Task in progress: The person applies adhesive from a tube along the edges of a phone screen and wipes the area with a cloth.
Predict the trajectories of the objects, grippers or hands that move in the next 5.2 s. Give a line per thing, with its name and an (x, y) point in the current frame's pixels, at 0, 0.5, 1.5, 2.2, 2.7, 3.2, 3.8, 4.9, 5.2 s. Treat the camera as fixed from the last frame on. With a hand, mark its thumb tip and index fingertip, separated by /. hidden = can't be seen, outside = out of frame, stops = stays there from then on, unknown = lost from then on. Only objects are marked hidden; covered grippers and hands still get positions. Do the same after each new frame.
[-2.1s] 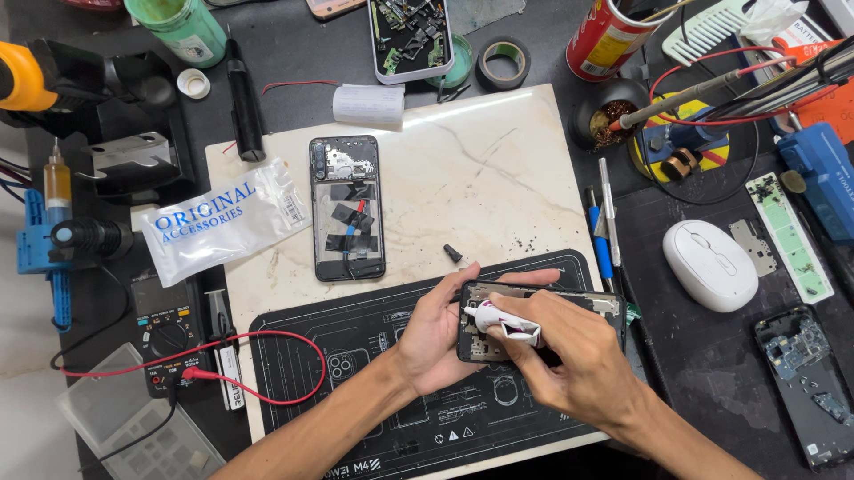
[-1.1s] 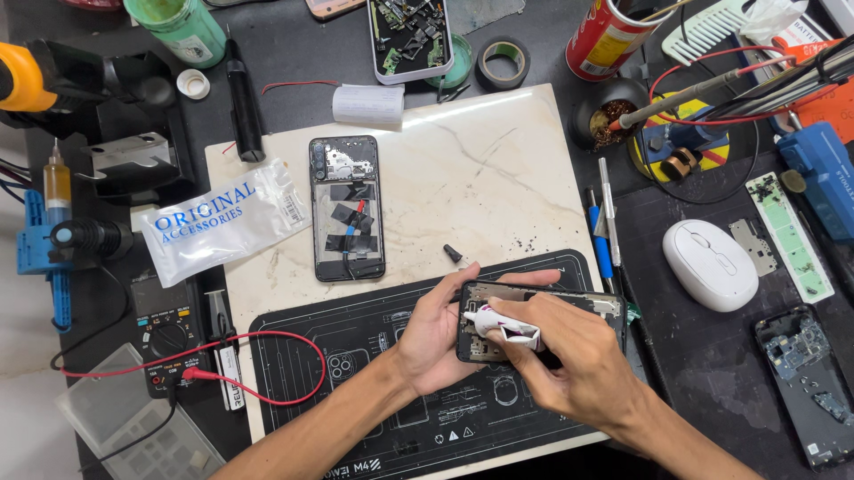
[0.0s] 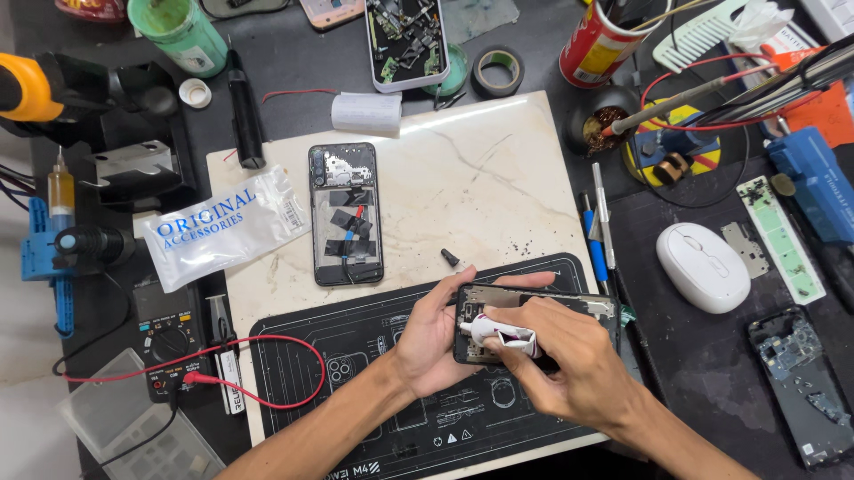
black phone frame with silver plate: (536, 329) (525, 315) (512, 299) stops
white and purple adhesive tube: (500, 335) (542, 289) (562, 291) (579, 277) (525, 328) (518, 360) (529, 351) (617, 212) (621, 210)
left hand: (471, 265)/(550, 279) (468, 270)/(535, 273) (459, 258)/(506, 261) (509, 231)/(560, 260) (498, 224)/(538, 254) (509, 228)/(560, 260) (505, 227)/(559, 230) (504, 224)/(577, 219) (500, 222)/(578, 233)
right hand: (492, 349)/(493, 311) (537, 300)/(512, 282) (559, 303)/(538, 285) (574, 299)/(556, 266) (517, 346)/(509, 302) (506, 367)/(498, 329) (515, 361)/(506, 322) (646, 221)/(565, 215) (654, 222)/(586, 210)

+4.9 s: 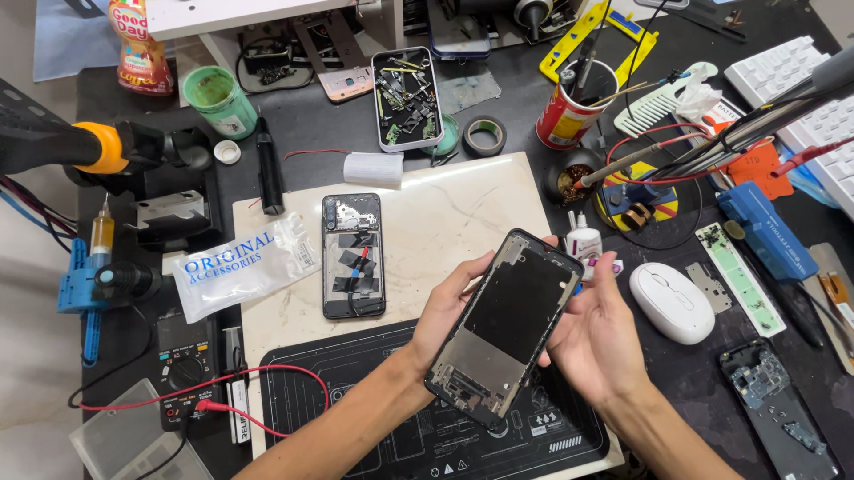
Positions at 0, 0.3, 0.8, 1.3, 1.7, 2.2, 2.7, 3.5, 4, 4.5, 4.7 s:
black phone frame with silver plate: (506, 325) (501, 325) (502, 326) (489, 320) (494, 330) (485, 315) (484, 328) (491, 330) (502, 337) stops
white and purple adhesive tube: (587, 249) (591, 249) (612, 244) (628, 297) (503, 390) (555, 343) (696, 288) (564, 401) (502, 399) stops
left hand: (488, 259)/(551, 254) (485, 257)/(552, 266) (487, 252)/(552, 285) (475, 246)/(538, 266) (484, 258)/(539, 280) (472, 243)/(525, 248) (462, 234)/(526, 253) (471, 247)/(533, 278) (485, 265)/(536, 267) (491, 268)/(541, 271) (491, 269)/(544, 282)
right hand: (611, 256)/(543, 253) (620, 258)/(561, 249) (640, 234)/(579, 225) (621, 311)/(615, 279) (488, 402)/(488, 360) (539, 364)/(536, 312) (703, 320)/(683, 295) (544, 410)/(543, 363) (485, 406)/(492, 361) stops

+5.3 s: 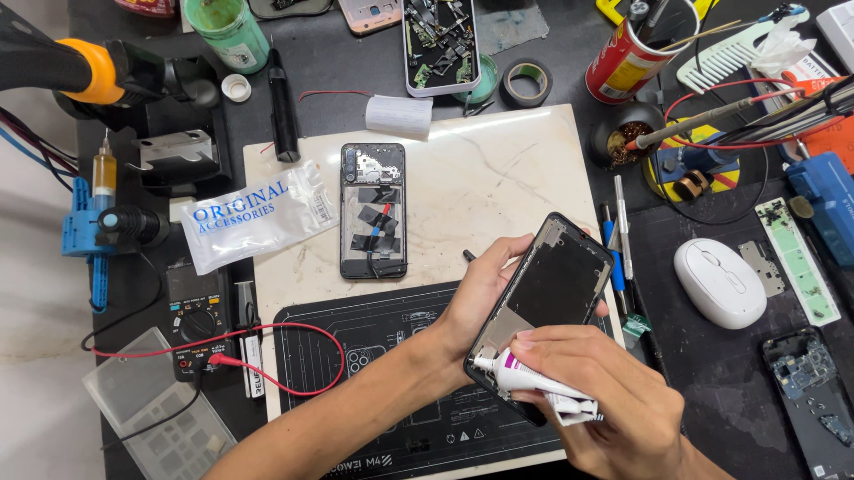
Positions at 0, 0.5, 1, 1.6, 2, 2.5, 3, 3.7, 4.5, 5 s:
left hand: (530, 236)/(594, 267) (532, 237)/(594, 266) (530, 238)/(591, 258) (531, 238)/(594, 270) (532, 237)/(596, 271) (531, 238)/(595, 274) (529, 240)/(591, 246) (530, 241)/(590, 255) (532, 239)/(593, 275) (534, 239)/(594, 276)

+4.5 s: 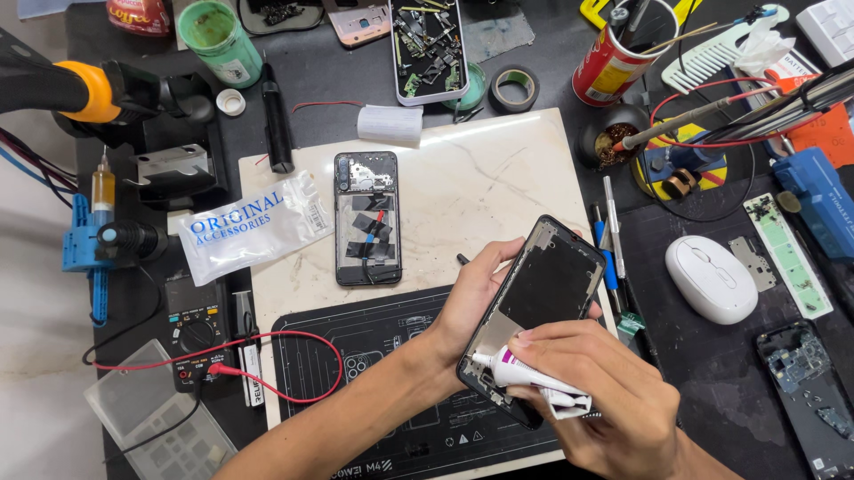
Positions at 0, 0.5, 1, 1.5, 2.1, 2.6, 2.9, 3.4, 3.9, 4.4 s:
left hand: (522, 241)/(583, 275) (524, 241)/(584, 276) (523, 242)/(584, 251) (526, 243)/(588, 281) (522, 242)/(583, 257) (526, 241)/(587, 277) (525, 243)/(586, 279) (525, 244)/(585, 277) (525, 245)/(585, 275) (524, 249)/(580, 265)

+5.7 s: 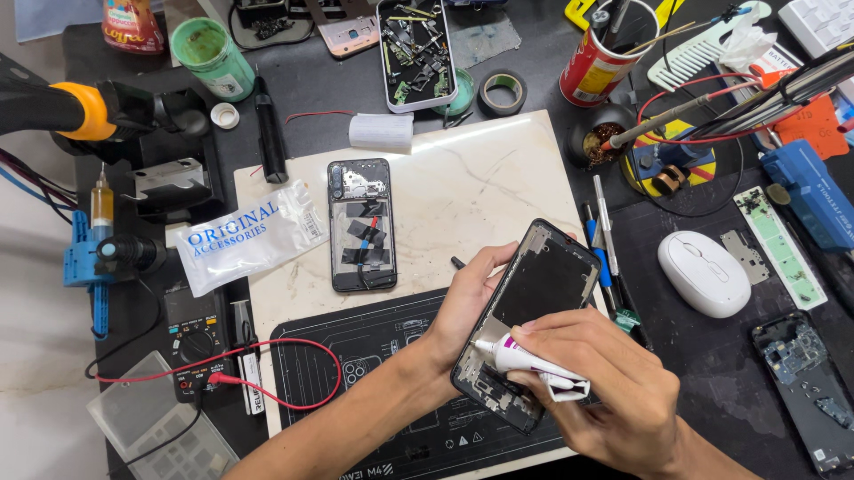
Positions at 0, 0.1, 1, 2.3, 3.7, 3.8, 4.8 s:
black phone frame with silver plate: (526, 324) (526, 324) (526, 324) (527, 326) (527, 328) (533, 331) (542, 367)
white and purple adhesive tube: (532, 363) (532, 363) (534, 361) (537, 360) (674, 312) (647, 350) (609, 266)
left hand: (513, 248)/(559, 276) (514, 247)/(559, 277) (512, 249)/(559, 280) (513, 249)/(561, 280) (515, 250)/(577, 281) (523, 259)/(576, 290) (557, 282)/(600, 312)
right hand: (510, 370)/(523, 339) (511, 371)/(524, 339) (514, 366)/(527, 334) (518, 366)/(529, 335) (686, 347)/(651, 297) (650, 379)/(624, 328) (569, 332)/(558, 291)

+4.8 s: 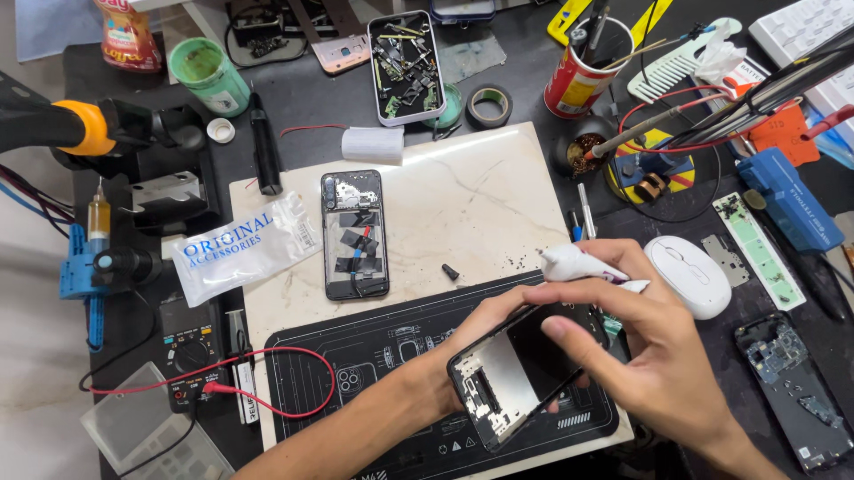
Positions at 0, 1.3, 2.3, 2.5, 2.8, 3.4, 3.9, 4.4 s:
black phone frame with silver plate: (528, 369) (531, 386) (528, 386) (530, 392) stops
white and purple adhesive tube: (587, 268) (543, 295) (594, 256) (578, 285) (551, 305) (538, 303) (539, 298) (577, 280)
left hand: (541, 286)/(583, 315) (552, 300)/(587, 340) (561, 303)/(597, 350) (558, 303)/(596, 331) (542, 303)/(580, 341) (556, 319)/(586, 335) (565, 316)/(595, 339) (559, 308)/(599, 356)
right hand: (551, 333)/(539, 293) (514, 361)/(521, 338) (573, 306)/(568, 312) (536, 354)/(541, 327) (522, 372)/(523, 345) (519, 367)/(523, 350) (518, 358)/(517, 352) (547, 340)/(546, 326)

